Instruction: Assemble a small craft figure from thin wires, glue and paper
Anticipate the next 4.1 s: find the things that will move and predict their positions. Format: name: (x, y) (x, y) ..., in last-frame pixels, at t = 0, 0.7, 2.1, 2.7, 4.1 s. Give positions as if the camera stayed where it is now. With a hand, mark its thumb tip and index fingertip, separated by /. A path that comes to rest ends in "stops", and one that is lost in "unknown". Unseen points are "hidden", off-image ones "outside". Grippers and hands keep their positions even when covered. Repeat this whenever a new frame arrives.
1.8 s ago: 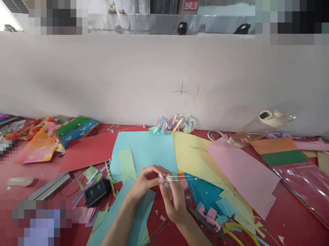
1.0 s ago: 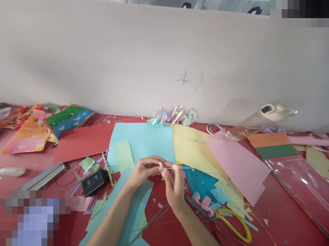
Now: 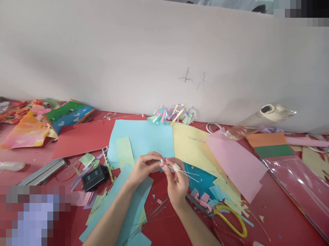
right hand: (167, 167)/(165, 161) (168, 165)/(165, 161) (173, 164)/(169, 161) (171, 163)/(170, 161) (172, 162)/(171, 167)

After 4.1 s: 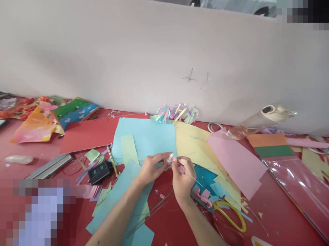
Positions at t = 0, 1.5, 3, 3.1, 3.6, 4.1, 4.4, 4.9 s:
small white glue bottle: (170, 159) (169, 161) (168, 161) (163, 157) (154, 150) stops
thin white wire stick: (186, 172) (181, 179) (192, 174) (187, 173) (166, 168) (167, 172) (167, 175) (171, 175)
left hand: (170, 163)/(173, 155) (169, 164)/(174, 159) (169, 163)/(171, 158) (164, 156)/(168, 153) (163, 156)/(166, 155) (166, 161)/(165, 164) (164, 161)/(161, 164) (166, 162)/(165, 166)
right hand: (175, 159)/(174, 163) (174, 163)/(173, 163) (182, 159)/(181, 159) (184, 158)/(183, 158) (175, 158)/(174, 163) (167, 160)/(166, 167) (168, 163)/(164, 164) (168, 163)/(167, 165)

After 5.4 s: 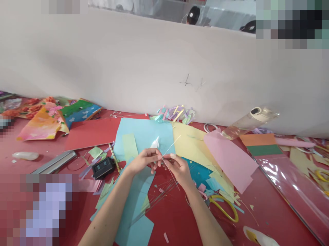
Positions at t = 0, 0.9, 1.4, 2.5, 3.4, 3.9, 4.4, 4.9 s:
thin white wire stick: (169, 169) (158, 189) (158, 191) (169, 191) hidden hidden hidden hidden
thin white wire stick: (167, 151) (177, 169) (175, 171) (177, 177) (180, 170) (181, 166) (185, 170) (184, 168)
left hand: (163, 157)/(161, 160) (163, 172)/(162, 174) (164, 172)/(162, 173) (171, 175)/(167, 177) (170, 170)/(170, 170) (170, 163)/(167, 167) (172, 164)/(168, 170) (170, 166)/(171, 170)
right hand: (166, 160)/(163, 158) (160, 177)/(162, 174) (161, 178)/(164, 174) (168, 178)/(171, 180) (175, 165)/(181, 174) (175, 165)/(175, 161) (175, 168)/(171, 167) (175, 167)/(175, 172)

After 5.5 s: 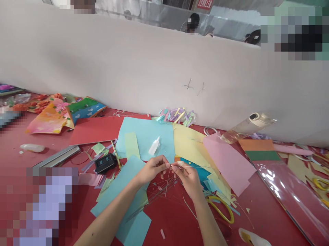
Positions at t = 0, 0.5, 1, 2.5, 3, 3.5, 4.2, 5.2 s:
thin white wire stick: (169, 175) (167, 175) (166, 181) (170, 179) (167, 165) (164, 165) (161, 166) (162, 170)
left hand: (171, 164)/(167, 168) (171, 165)/(167, 169) (169, 168)/(165, 171) (167, 164)/(164, 168) (164, 159)/(163, 162) (165, 162)/(163, 166) (159, 154)/(157, 159) (163, 161)/(159, 165)
right hand: (173, 165)/(170, 166) (171, 166)/(170, 166) (170, 167)/(172, 172) (166, 169)/(167, 175) (166, 168)/(164, 169) (165, 170)/(163, 172) (193, 179)/(191, 182) (216, 204)/(202, 199)

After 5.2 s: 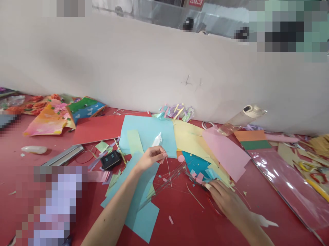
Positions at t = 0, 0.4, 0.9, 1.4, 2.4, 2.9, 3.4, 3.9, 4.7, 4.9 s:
fine dark wire: hidden hidden (214, 159) (230, 134) (204, 169) (187, 191) hidden hidden (228, 174) (209, 168)
right hand: (218, 190)/(205, 187) (216, 174)/(212, 171) (220, 168)/(218, 169) (235, 138)/(234, 137) (174, 184)/(173, 190) (196, 188)/(189, 190) (218, 200)/(213, 193) (231, 208)/(231, 202) (236, 185)/(235, 185) (222, 154)/(222, 155)

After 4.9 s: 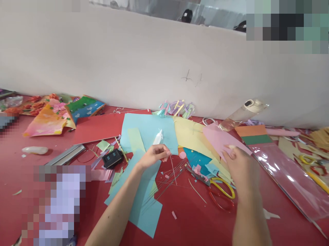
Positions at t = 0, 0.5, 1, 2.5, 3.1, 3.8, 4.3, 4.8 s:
thin white wire stick: (171, 160) (168, 156) hidden (176, 157) (172, 156) (191, 145) (177, 151) (176, 152)
fine dark wire: (211, 164) (167, 150) (163, 152) hidden hidden hidden hidden hidden
left hand: (172, 153)/(168, 157) (167, 145)/(164, 151) (161, 140)/(159, 146) (167, 151)/(164, 156) (164, 146)/(161, 153) (167, 147)/(165, 153) (162, 142)/(164, 148) (162, 141)/(164, 145)
right hand: (224, 150)/(224, 151) (165, 152)/(169, 155) (167, 150)/(168, 156) (167, 142)/(164, 147) (165, 142)/(164, 147) (192, 128)/(186, 134) (175, 135)/(171, 143) (175, 135)/(170, 141)

